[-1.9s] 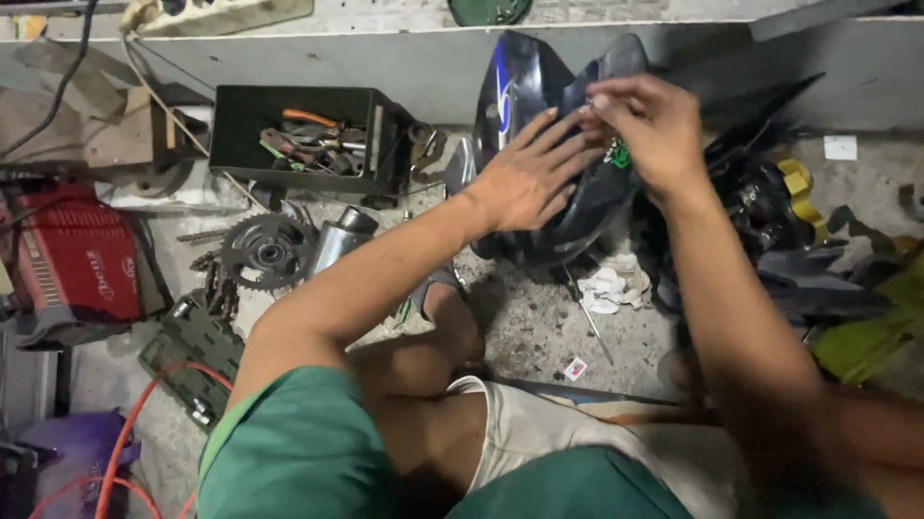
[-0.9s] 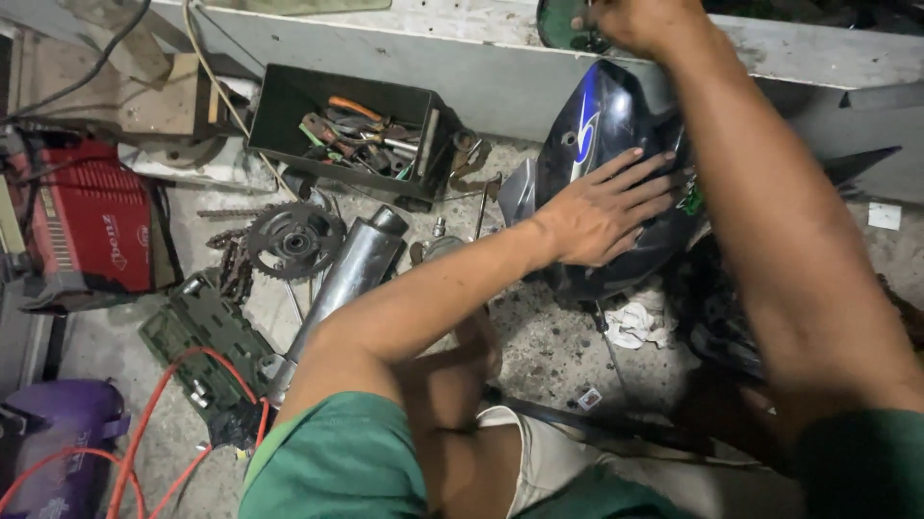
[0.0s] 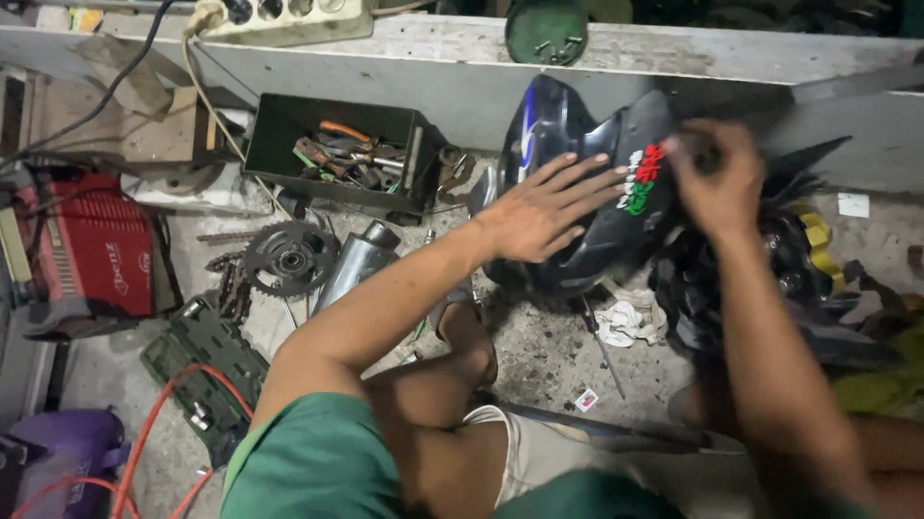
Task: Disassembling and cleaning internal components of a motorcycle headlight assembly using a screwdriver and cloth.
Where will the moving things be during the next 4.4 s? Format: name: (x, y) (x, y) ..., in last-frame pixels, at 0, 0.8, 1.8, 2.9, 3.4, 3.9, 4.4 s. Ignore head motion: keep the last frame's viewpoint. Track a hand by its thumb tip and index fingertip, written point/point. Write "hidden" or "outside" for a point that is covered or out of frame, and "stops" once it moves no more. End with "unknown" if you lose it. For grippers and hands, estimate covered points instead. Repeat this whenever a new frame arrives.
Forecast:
black visor panel with red and green lettering: (638, 185) (503, 203) (487, 210) (506, 207) (541, 228) (494, 175) (614, 178)
black headlight cowl with speedometer: (570, 195) (518, 218) (506, 226) (509, 220) (505, 215) (500, 207) (500, 207)
left hand: (575, 233)/(619, 188) (486, 255)/(460, 126) (451, 244)/(430, 125) (550, 195)/(529, 176) (554, 246)/(525, 214) (357, 73)/(427, 132) (485, 44)/(580, 71)
right hand: (669, 149)/(686, 130) (501, 187)/(516, 167) (503, 218)/(522, 189) (573, 194)/(576, 161) (579, 192)/(581, 160) (656, 111)/(614, 102) (761, 151)/(759, 134)

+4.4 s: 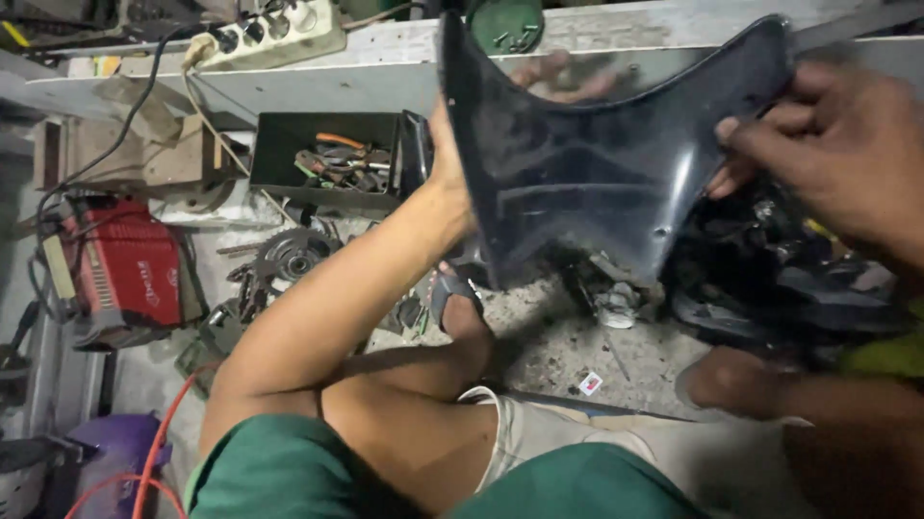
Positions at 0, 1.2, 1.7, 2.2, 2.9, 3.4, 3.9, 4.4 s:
black visor panel with red and green lettering: (592, 173) (660, 141) (666, 119) (805, 170) (846, 171) (790, 132) (747, 129) (711, 147)
white cloth: (618, 303) (618, 319) (700, 306) (840, 1) (709, 102) (725, 94) (709, 126) (820, 26)
left hand: (459, 57)/(548, 74) (506, 114)/(558, 142) (523, 100)/(571, 112) (686, 76)/(686, 107) (680, 199)/(689, 208) (668, 194)/(684, 195) (631, 193)/(645, 173) (634, 203)/(619, 171)
right hand: (737, 138)/(735, 122) (631, 313)/(630, 309) (735, 261)/(728, 266) (772, 41)/outside (724, 163)/(686, 134) (721, 162)/(700, 113) (706, 192)/(687, 173) (831, 88)/(819, 60)

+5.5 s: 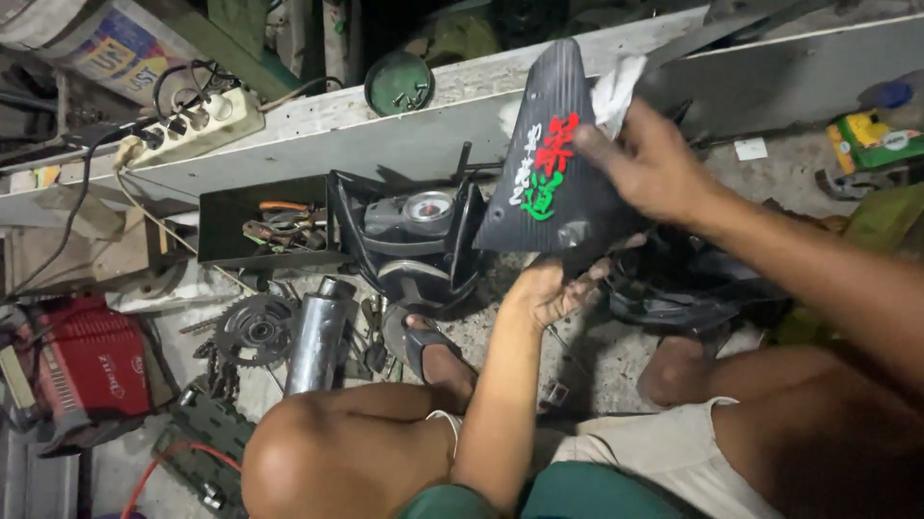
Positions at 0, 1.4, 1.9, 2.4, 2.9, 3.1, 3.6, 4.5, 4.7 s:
black visor panel with red and green lettering: (566, 180) (603, 209) (635, 211) (653, 197) (564, 177) (555, 182) (550, 188) stops
white cloth: (614, 98) (615, 111) (647, 117) (704, 98) (622, 265) (600, 263) (598, 250) (712, 201) (676, 221)
left hand: (597, 247)/(615, 238) (627, 270)/(606, 308) (635, 276)/(622, 299) (619, 268)/(611, 245) (528, 237)/(537, 218) (525, 237)/(530, 229) (580, 250)/(560, 210) (492, 226)/(492, 216) (497, 224)/(505, 221)
right hand: (597, 139)/(600, 134) (591, 161)/(585, 145) (644, 179)/(617, 143) (781, 131)/(742, 96) (582, 219)/(564, 199) (575, 212)/(549, 210) (574, 172)/(565, 136) (680, 166)/(693, 91) (658, 182)/(680, 102)

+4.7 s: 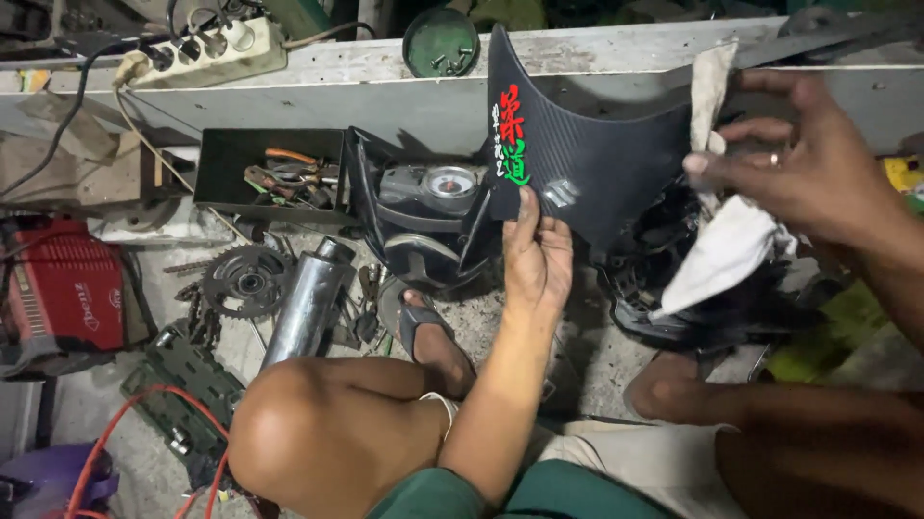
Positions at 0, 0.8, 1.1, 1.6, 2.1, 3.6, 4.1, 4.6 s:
black visor panel with red and green lettering: (585, 161) (575, 153) (577, 165) (579, 158) (584, 166) (557, 165) (580, 165) (560, 182)
white cloth: (722, 216) (562, 197) (573, 158) (594, 167) (574, 209) (775, 44) (674, 86) (637, 139)
left hand: (528, 195)/(537, 193) (583, 253)/(583, 248) (607, 252)/(578, 259) (622, 257)/(615, 241) (506, 204)/(555, 204) (502, 202)/(535, 163) (525, 202)/(565, 169) (534, 206)/(562, 193)
right hand: (711, 171)/(752, 86) (612, 249)/(565, 222) (627, 199)/(581, 155) (603, 215)/(585, 213) (580, 269)/(561, 248) (790, 59)/(814, 26) (730, 113)/(700, 73) (668, 192)/(641, 145)

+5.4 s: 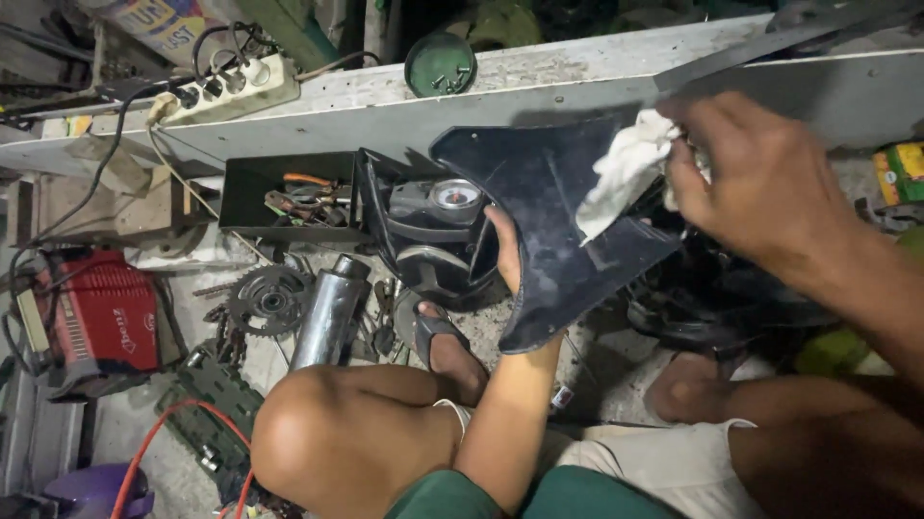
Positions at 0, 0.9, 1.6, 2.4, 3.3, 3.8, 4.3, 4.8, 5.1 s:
black visor panel with red and green lettering: (560, 223) (539, 213) (557, 132) (800, 9) (795, 14) (815, 18) (841, 22) hidden hidden
white cloth: (630, 166) (599, 326) (614, 217) (804, 115) (820, 88) (813, 110) (806, 135) (560, 171) (546, 183)
left hand: (483, 218)/(537, 185) (507, 195)/(542, 189) (513, 192)/(518, 206) (513, 203)/(517, 193) (531, 207)/(538, 200) (527, 204)/(534, 198) (519, 202)/(527, 197) (385, 239)/(373, 232) (373, 249)/(391, 248)
right hand: (688, 156)/(671, 107) (627, 298)/(584, 293) (616, 195)/(604, 181) (855, 70)/(841, 85) (882, 57)/(865, 77) unknown

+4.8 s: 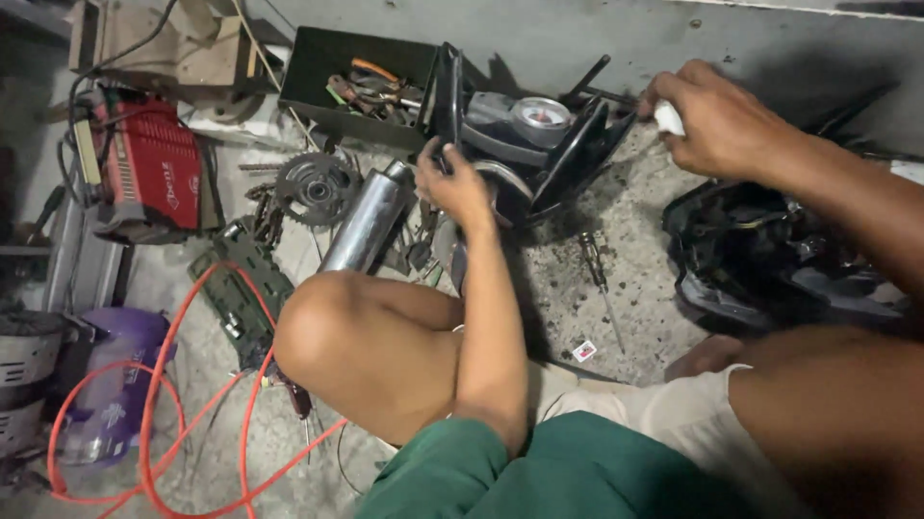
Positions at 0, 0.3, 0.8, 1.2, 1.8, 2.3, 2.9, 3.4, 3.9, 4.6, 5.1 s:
black headlight cowl with speedometer: (520, 151) (511, 151) (531, 164) (570, 168) (606, 174) (611, 156) (615, 159) (606, 164) stops
white cloth: (668, 118) (642, 131) (621, 151) (660, 118) (674, 142) (614, 168) (621, 199) (669, 141) (659, 209) (620, 213) (652, 223)
left hand: (451, 154)/(439, 145) (429, 164)/(445, 170) (453, 128)/(470, 150) (484, 164)/(501, 189) (541, 150)/(510, 131) (538, 170)/(518, 146) (534, 184)/(517, 162) (530, 184)/(513, 160) (530, 183)/(512, 161) (536, 174)/(525, 179) (538, 168)/(517, 180)
right hand: (673, 141)/(653, 111) (643, 149)/(631, 95) (629, 147)/(616, 116) (659, 130)/(645, 85) (663, 166)/(686, 129) (556, 182)/(552, 171) (585, 206)/(581, 201) (670, 165)/(675, 130) (646, 217)/(648, 197) (592, 221)/(614, 195) (635, 233)/(644, 200)

